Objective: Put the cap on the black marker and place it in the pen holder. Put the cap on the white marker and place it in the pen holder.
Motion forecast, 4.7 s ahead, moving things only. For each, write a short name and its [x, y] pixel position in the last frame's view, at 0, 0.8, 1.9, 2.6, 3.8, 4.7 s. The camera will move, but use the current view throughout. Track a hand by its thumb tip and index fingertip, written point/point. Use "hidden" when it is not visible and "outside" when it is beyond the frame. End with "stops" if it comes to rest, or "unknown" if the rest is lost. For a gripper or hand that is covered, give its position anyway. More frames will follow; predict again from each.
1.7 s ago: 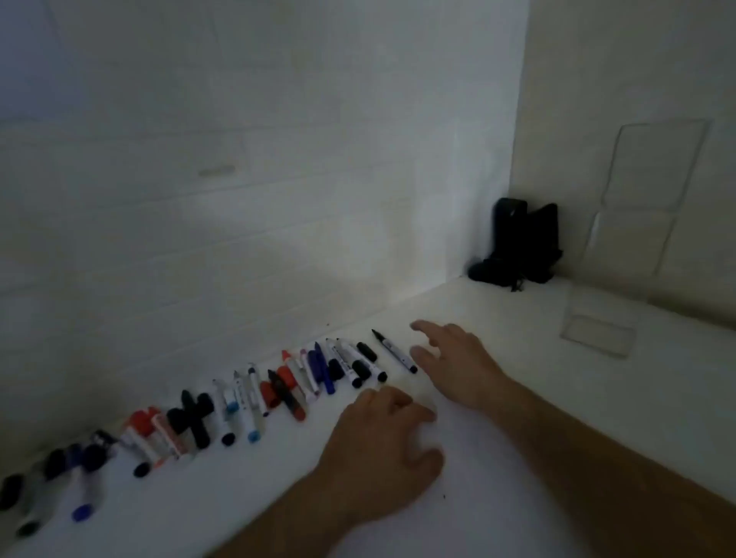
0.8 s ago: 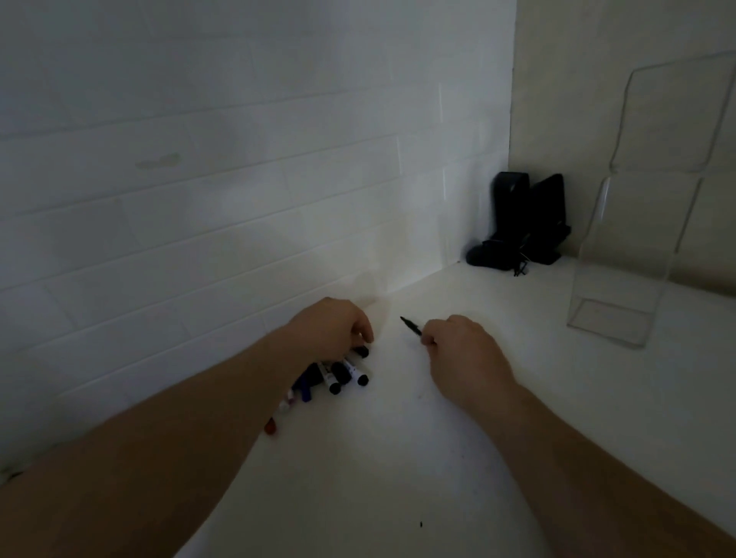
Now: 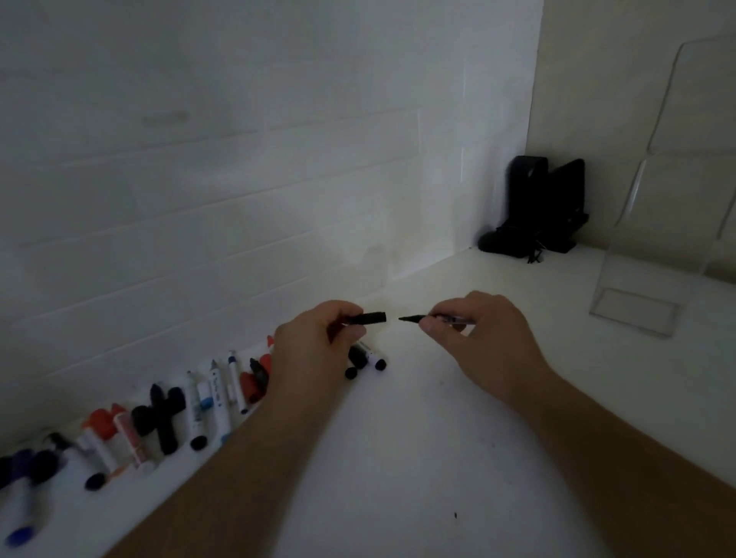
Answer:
slim black marker: [439, 319] [430, 335] [518, 255] [600, 280] [519, 297] [519, 297]
slim black cap: [368, 319] [393, 333] [520, 219] [612, 230] [523, 259] [523, 259]
white marker with black tip: [367, 351] hidden hidden hidden [377, 356] [425, 325]
black marker cap: [358, 358] hidden hidden hidden [355, 366] [364, 322]
clear acrylic pen holder: [669, 198] [669, 198] [669, 198] [653, 201] [572, 203] [572, 203]
left hand: [357, 326]/[362, 314] [384, 331]/[387, 318] [444, 375]/[462, 338] [451, 399]/[469, 392] [337, 346]/[339, 330] [364, 329]/[371, 303]
right hand: [424, 315]/[427, 316] [415, 337]/[415, 321] [525, 222]/[513, 224] [609, 231]/[603, 222] [373, 360]/[371, 358] [434, 328]/[418, 317]

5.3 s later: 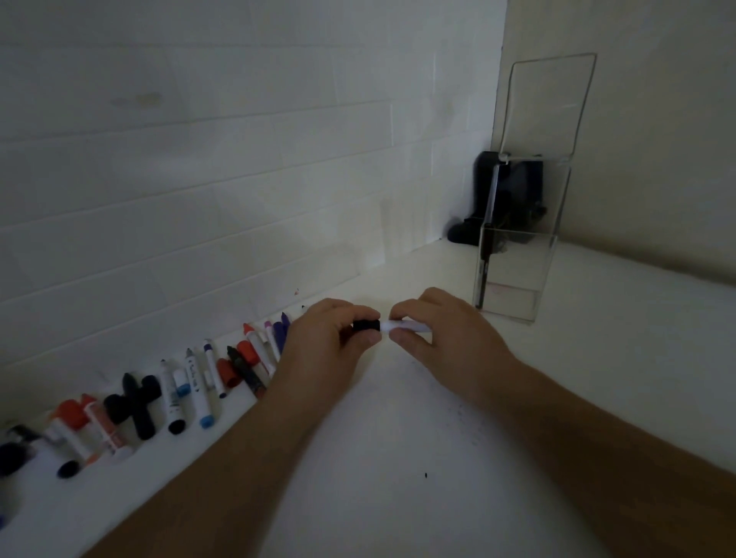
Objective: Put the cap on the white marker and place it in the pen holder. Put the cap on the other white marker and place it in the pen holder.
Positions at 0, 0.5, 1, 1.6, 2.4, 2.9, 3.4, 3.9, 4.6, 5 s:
white marker with black tip: [399, 327] [398, 328] [402, 326] [510, 231] [499, 276] stops
black marker cap: [366, 326] [369, 327] [368, 324] [507, 183] [505, 217] [505, 238] stops
white marker with black tip: hidden [312, 327] [312, 327] [312, 327] [312, 327] [309, 333] [418, 306] [431, 300] [402, 296] [402, 297]
black marker cap: hidden [304, 344] [304, 344] [304, 344] [304, 344] [304, 344] [307, 340] [320, 342] [324, 294] [324, 293]
left hand: [373, 329]/[378, 313] [358, 308]/[363, 329] [384, 315]/[383, 321] [416, 350]/[426, 327] [414, 355]/[429, 337] [272, 329]/[297, 304] [310, 345]/[319, 321] [329, 339]/[335, 334] [340, 302]/[332, 282] [331, 299]/[329, 282]
right hand: [394, 325]/[388, 318] [385, 320]/[385, 328] [388, 328]/[388, 328] [505, 200]/[510, 173] [498, 243]/[500, 201] [319, 346]/[311, 339] [427, 311]/[422, 291] [440, 302]/[417, 317] [408, 300]/[412, 294] [406, 299]/[402, 298]

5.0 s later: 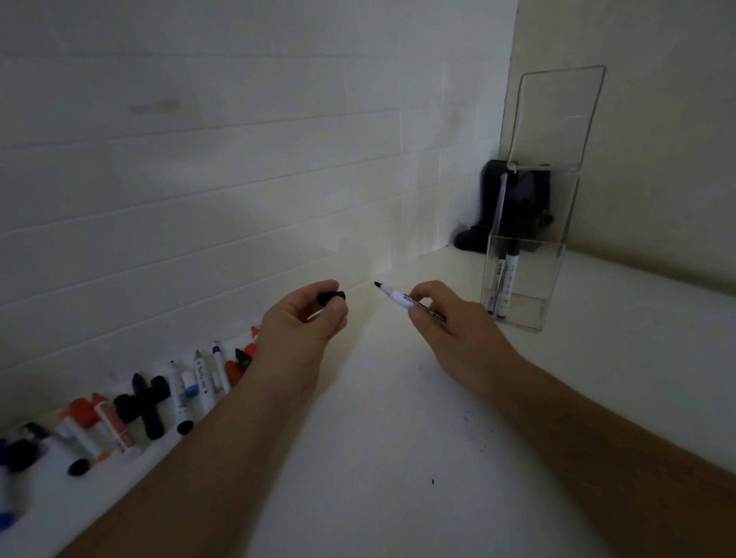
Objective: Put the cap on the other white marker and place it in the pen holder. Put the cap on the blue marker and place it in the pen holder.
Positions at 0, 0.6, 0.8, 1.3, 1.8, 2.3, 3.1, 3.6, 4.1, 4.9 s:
white marker with black tip: [411, 303] [397, 316] [398, 318] [400, 328] [470, 257] [520, 278] [520, 284] stops
black marker cap: [332, 298] [353, 305] [358, 315] [358, 321] [465, 198] [528, 239] [528, 249] stops
slim blue marker: [284, 350] [284, 350] [284, 350] [284, 350] [284, 350] [284, 350] [278, 350] [312, 333] [439, 318] [405, 340]
blue cap with clip: [287, 343] [287, 343] [287, 343] [287, 343] [287, 343] [287, 343] [287, 343] [290, 339] [354, 314] [354, 335]
left hand: [340, 304]/[338, 287] [349, 310]/[359, 292] [360, 315]/[373, 314] [363, 316]/[369, 329] [421, 343]/[415, 315] [430, 376]/[443, 367] [257, 295]/[271, 297] [267, 338]/[304, 330] [353, 318]/[360, 308] [359, 341]/[361, 330]
right hand: [414, 306]/[410, 304] [398, 312]/[396, 320] [394, 320]/[394, 314] [383, 325]/[395, 334] [460, 220]/[455, 164] [534, 230]/[527, 223] [297, 366]/[312, 368] [325, 345]/[330, 336] [435, 340]/[438, 323] [428, 341]/[408, 333]

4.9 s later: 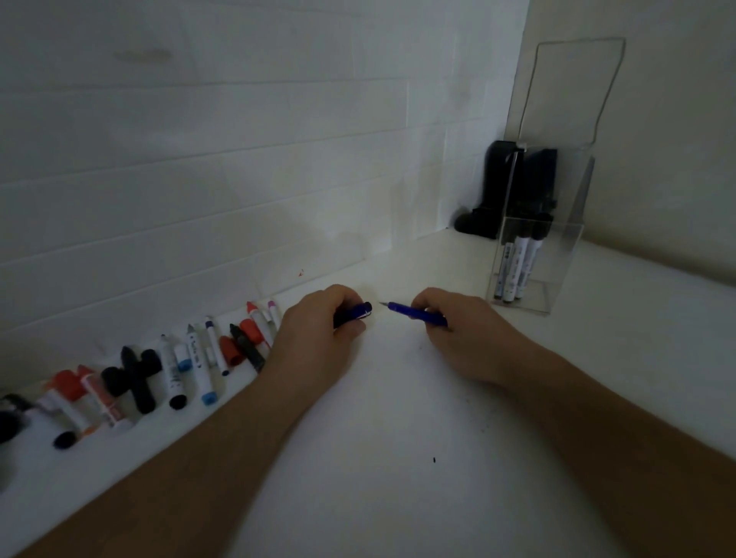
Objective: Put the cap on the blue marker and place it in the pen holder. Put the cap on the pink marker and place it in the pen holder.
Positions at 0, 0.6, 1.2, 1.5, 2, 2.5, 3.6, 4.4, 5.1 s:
slim blue marker: [419, 314] [413, 317] [420, 308] [421, 299] [408, 309] [401, 314] [544, 260] [535, 257] [535, 257]
blue cap with clip: [354, 313] [356, 316] [345, 297] [344, 299] [357, 308] [366, 313] [547, 215] [538, 233] [538, 233]
pink and white marker: [275, 314] [275, 314] [275, 314] [275, 314] [275, 314] [275, 314] [275, 314] [258, 328] [374, 315]
left hand: [359, 320]/[362, 309] [360, 324]/[369, 314] [352, 292]/[348, 268] [355, 311]/[355, 286] [364, 313]/[375, 300] [374, 310]/[372, 319] [402, 345]/[419, 323] [217, 271]/[233, 264] [275, 326]/[261, 323]
right hand: [430, 322]/[410, 312] [411, 312]/[404, 324] [421, 300]/[409, 306] [420, 292]/[411, 301] [408, 307]/[399, 303] [383, 320]/[387, 315] [551, 223]/[544, 218] [259, 331]/[275, 339] [385, 322]/[379, 309]

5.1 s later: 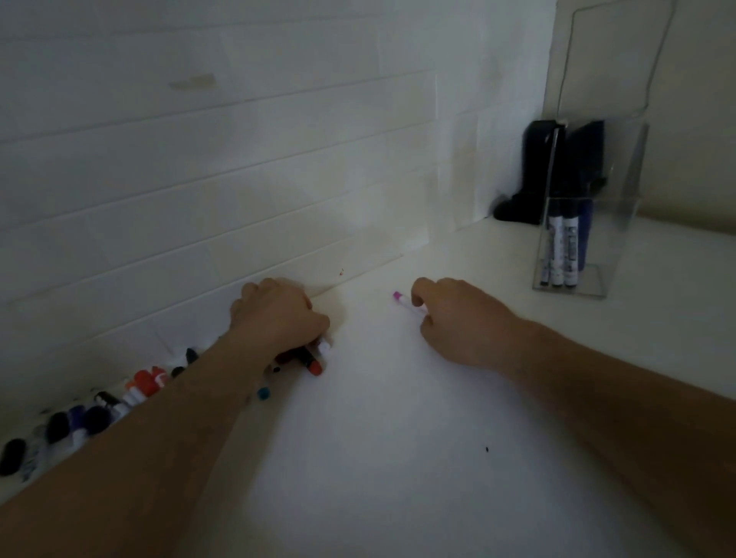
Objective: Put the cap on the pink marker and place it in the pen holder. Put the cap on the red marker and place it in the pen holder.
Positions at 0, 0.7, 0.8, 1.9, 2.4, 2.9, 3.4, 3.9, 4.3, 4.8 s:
pink and white marker: [415, 307] [452, 298] [450, 301] [430, 290] [427, 300] [424, 309] [516, 180] [599, 233] [595, 241] [589, 250]
slim white cap: hidden [346, 298] [349, 297] [389, 291] [399, 302] [400, 309] [511, 151] [548, 175] [574, 191] [601, 208]
red marker with white barrel: [322, 344] [322, 344] [322, 344] [322, 344] [322, 344] [322, 344] [322, 344] [322, 344] [322, 344] [305, 325]
left hand: [320, 324]/[307, 322] [360, 295]/[354, 297] [375, 327]/[356, 321] [378, 291]/[397, 288] [384, 289]/[401, 305] [387, 291]/[396, 314] [441, 318]/[437, 298] [458, 350]/[462, 345] [443, 341]/[444, 344] [271, 301]/[276, 297]
right hand: [426, 314]/[420, 302] [469, 313]/[449, 292] [467, 314]/[446, 289] [423, 290]/[423, 286] [418, 295]/[420, 300] [408, 304]/[411, 312] [511, 171]/[504, 170] [610, 182]/[590, 180] [539, 208]/[517, 202] [312, 331]/[301, 335]

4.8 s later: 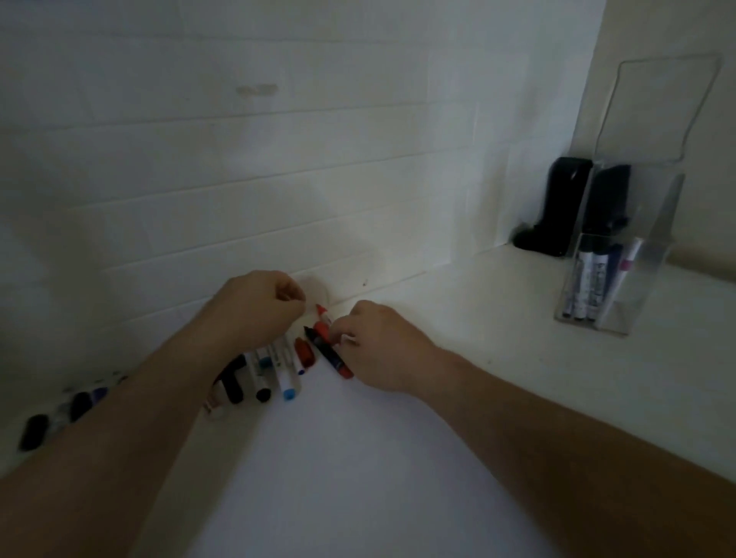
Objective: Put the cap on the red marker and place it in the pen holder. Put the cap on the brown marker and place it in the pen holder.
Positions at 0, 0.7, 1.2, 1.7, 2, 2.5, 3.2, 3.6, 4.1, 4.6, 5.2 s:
red marker with white barrel: [338, 331] [496, 291] [473, 323] [474, 330] [469, 338] [489, 307] [641, 266] [648, 262] [635, 274] [624, 286] [624, 286]
bright red cap: [323, 331] [411, 302] [412, 311] [444, 328] [440, 334] [461, 291] [651, 216] [674, 216] [642, 244] stops
dark marker with red-brown end: [329, 352] [329, 352] [329, 352] [329, 352] [329, 352] [329, 352] [329, 352] [329, 352] [329, 352] [320, 345] [468, 312]
red-brown cap: [304, 352] [304, 352] [304, 352] [304, 352] [304, 352] [304, 352] [304, 352] [304, 352] [304, 352] [306, 356] [337, 344]
left hand: [302, 303]/[306, 300] [408, 312]/[422, 291] [396, 312]/[414, 309] [437, 320]/[442, 322] [431, 314]/[433, 334] [453, 319]/[442, 303] [503, 387]/[500, 384] [500, 386]/[500, 388] [467, 378]/[474, 379] [299, 350]/[301, 344] [360, 347]/[351, 345]
right hand: [340, 338]/[326, 340] [498, 311]/[492, 283] [466, 325]/[459, 316] [459, 327]/[458, 334] [454, 330]/[461, 343] [469, 299]/[459, 285] [654, 224]/[642, 206] [671, 218]/[664, 221] [553, 260]/[536, 231] [321, 355]/[331, 360] [457, 325]/[463, 310]

